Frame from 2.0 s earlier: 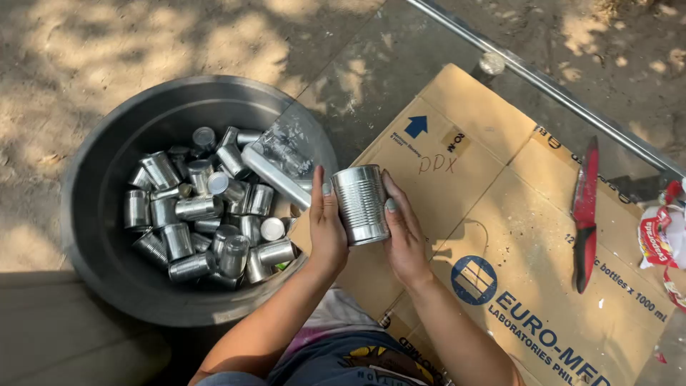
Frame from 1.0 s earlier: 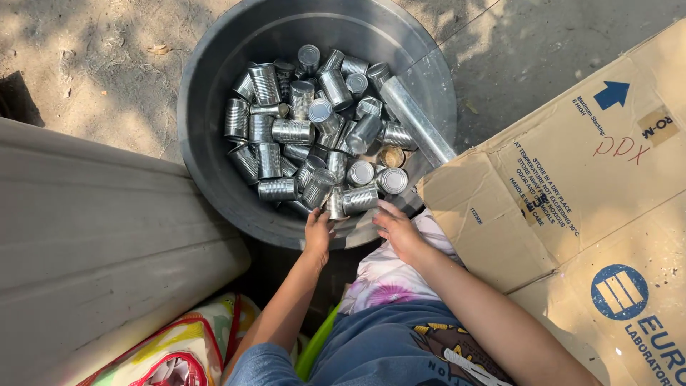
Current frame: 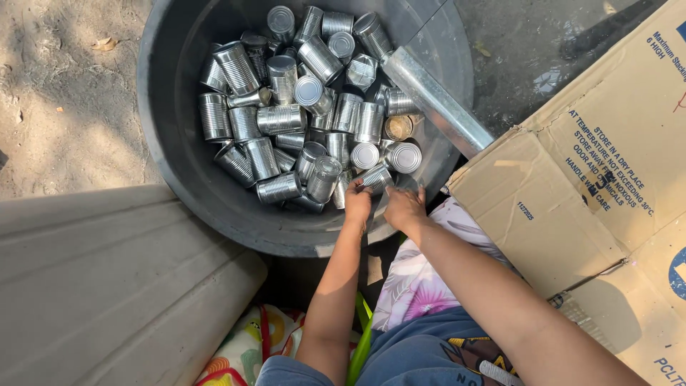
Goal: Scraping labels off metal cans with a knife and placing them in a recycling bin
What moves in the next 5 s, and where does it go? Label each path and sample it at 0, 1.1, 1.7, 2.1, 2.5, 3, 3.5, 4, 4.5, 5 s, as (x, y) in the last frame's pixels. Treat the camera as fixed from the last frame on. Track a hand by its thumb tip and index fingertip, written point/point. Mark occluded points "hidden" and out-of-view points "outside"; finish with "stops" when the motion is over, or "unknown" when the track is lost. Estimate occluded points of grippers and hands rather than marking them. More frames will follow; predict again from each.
ribbed silver tin can: (347, 113) (353, 111) (342, 148) (332, 141) (341, 140) (372, 152) (312, 195) outside outside outside
left hand: (370, 189)/(364, 180) (363, 128)/(360, 110) (365, 179)/(362, 165) (361, 186)/(349, 167) (360, 149)/(325, 128) (372, 176)/(362, 161) (298, 225)/(275, 175) outside outside outside
right hand: (393, 204)/(389, 188) (392, 202)/(388, 194) (389, 203)/(383, 195) (390, 204)/(385, 195) (391, 201)/(387, 193) (396, 158)/(399, 148) (339, 234)/(354, 188) (658, 379)/outside outside outside

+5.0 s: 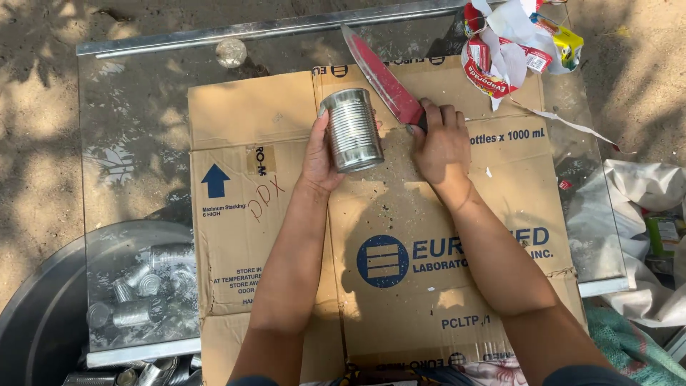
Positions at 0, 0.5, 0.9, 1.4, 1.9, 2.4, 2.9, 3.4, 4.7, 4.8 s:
ribbed silver tin can: (352, 130) (359, 143) (355, 154) (356, 163) (354, 163) (356, 163) (356, 163) (358, 167) (356, 156) (355, 156)
red kitchen knife: (407, 107) (401, 60) (355, 81) (337, 90) (339, 94) (340, 94) (349, 91) (346, 96) (373, 70) (369, 68)
left hand: (323, 108)/(355, 106) (338, 124)/(354, 118) (333, 123)/(354, 117) (337, 130)/(357, 135) (340, 131)/(357, 137) (342, 135)/(356, 139) (346, 131)/(357, 135) (345, 139)/(358, 142) (331, 127)/(353, 133) (329, 127)/(348, 131)
right hand: (410, 128)/(424, 101) (413, 73)/(408, 68) (361, 135)/(357, 92) (351, 141)/(346, 113) (354, 140)/(348, 117) (355, 142)/(350, 116) (357, 146)/(355, 113) (358, 149)/(352, 121) (363, 113)/(373, 76) (344, 128)/(370, 73)

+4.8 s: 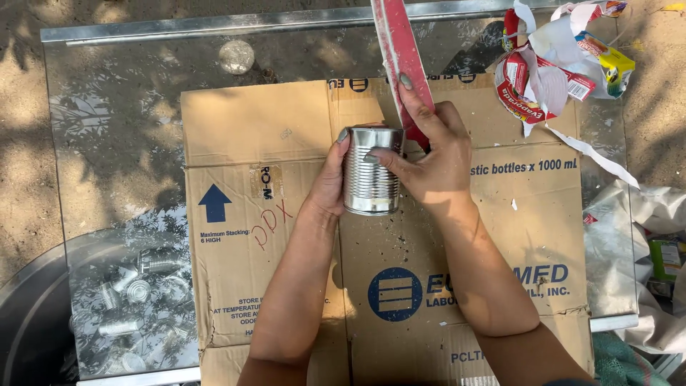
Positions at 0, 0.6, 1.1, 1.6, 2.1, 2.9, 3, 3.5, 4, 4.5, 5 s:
ribbed silver tin can: (373, 169) (376, 161) (369, 164) (367, 170) (367, 170) (372, 161) (369, 160) (360, 157) (359, 159) (357, 159) (346, 161)
red kitchen knife: (413, 91) (431, 91) (420, 89) (385, 116) (387, 117) (427, 93) (419, 97) (382, 107) (379, 110) stops
left hand: (345, 134)/(365, 136) (350, 140)/(373, 117) (335, 130)/(368, 122) (340, 129)/(367, 137) (342, 131)/(365, 142) (347, 138)/(366, 140) (342, 136)/(361, 139) (332, 128)/(356, 131) (337, 122)/(370, 130) (336, 119)/(369, 128) (324, 128)/(351, 129)
right hand: (368, 149)/(405, 85) (392, 128)/(424, 79) (402, 120)/(412, 82) (401, 134)/(382, 129) (404, 134)/(384, 131) (430, 130)/(431, 97) (426, 134)/(420, 101) (366, 211)/(371, 120) (360, 204)/(367, 124) stops

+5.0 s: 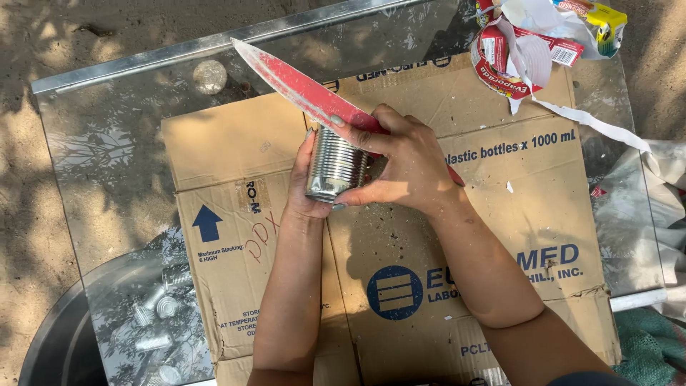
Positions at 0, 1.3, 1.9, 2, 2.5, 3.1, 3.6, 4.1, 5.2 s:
red kitchen knife: (349, 115) (345, 120) (343, 123) (344, 116) (343, 115) (359, 109) (375, 107) (364, 122) (360, 117)
left hand: (309, 133)/(339, 128) (313, 127)/(346, 134) (307, 124)/(339, 132) (307, 126)/(339, 130) (304, 120)/(339, 125) (308, 121)/(338, 124) (318, 132)/(340, 126) (318, 135)/(342, 131) (321, 128)/(344, 123)
right hand: (338, 210)/(335, 127) (359, 144)/(342, 133) (362, 133)/(336, 136) (365, 130)/(335, 130) (366, 123)/(336, 126) (377, 120)/(347, 124) (400, 127)/(360, 113) (388, 136)/(359, 134) (382, 139)/(350, 126)

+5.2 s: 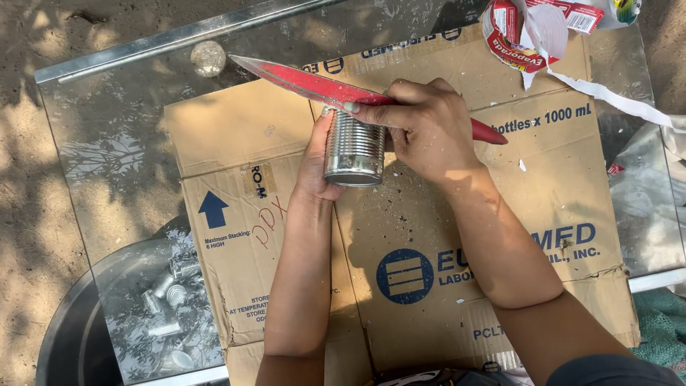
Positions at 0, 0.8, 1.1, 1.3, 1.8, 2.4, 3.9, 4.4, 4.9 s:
red kitchen knife: (368, 101) (370, 97) (367, 105) (397, 86) (372, 105) (372, 107) (394, 69) (365, 98) (353, 116)
left hand: (327, 114)/(351, 108) (325, 115)/(348, 109) (326, 116)/(349, 112) (328, 116)/(351, 109) (328, 120)/(348, 114) (330, 120)/(351, 117) (320, 115)/(355, 102) (322, 128)/(349, 112) (320, 131)/(353, 110)
right hand: (392, 123)/(358, 110) (393, 118)/(359, 109) (391, 123)/(361, 116) (423, 107)/(377, 92) (392, 123)/(368, 121) (393, 124)/(367, 122) (411, 102)/(380, 78) (389, 130)/(368, 114) (382, 143)/(356, 129)

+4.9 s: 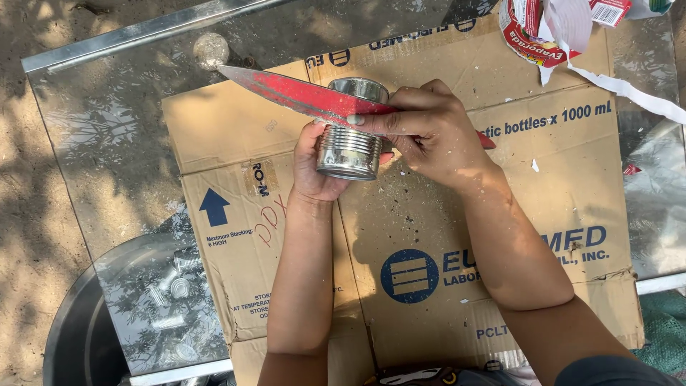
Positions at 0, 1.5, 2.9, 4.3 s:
red kitchen knife: (357, 109) (362, 110) (376, 120) (378, 104)
left hand: (321, 124)/(357, 102) (326, 117)/(353, 115) (337, 121)/(366, 109) (324, 108)/(358, 109)
right hand: (386, 137)/(359, 123) (380, 123)/(356, 128) (406, 139)/(366, 130) (383, 119)/(360, 120)

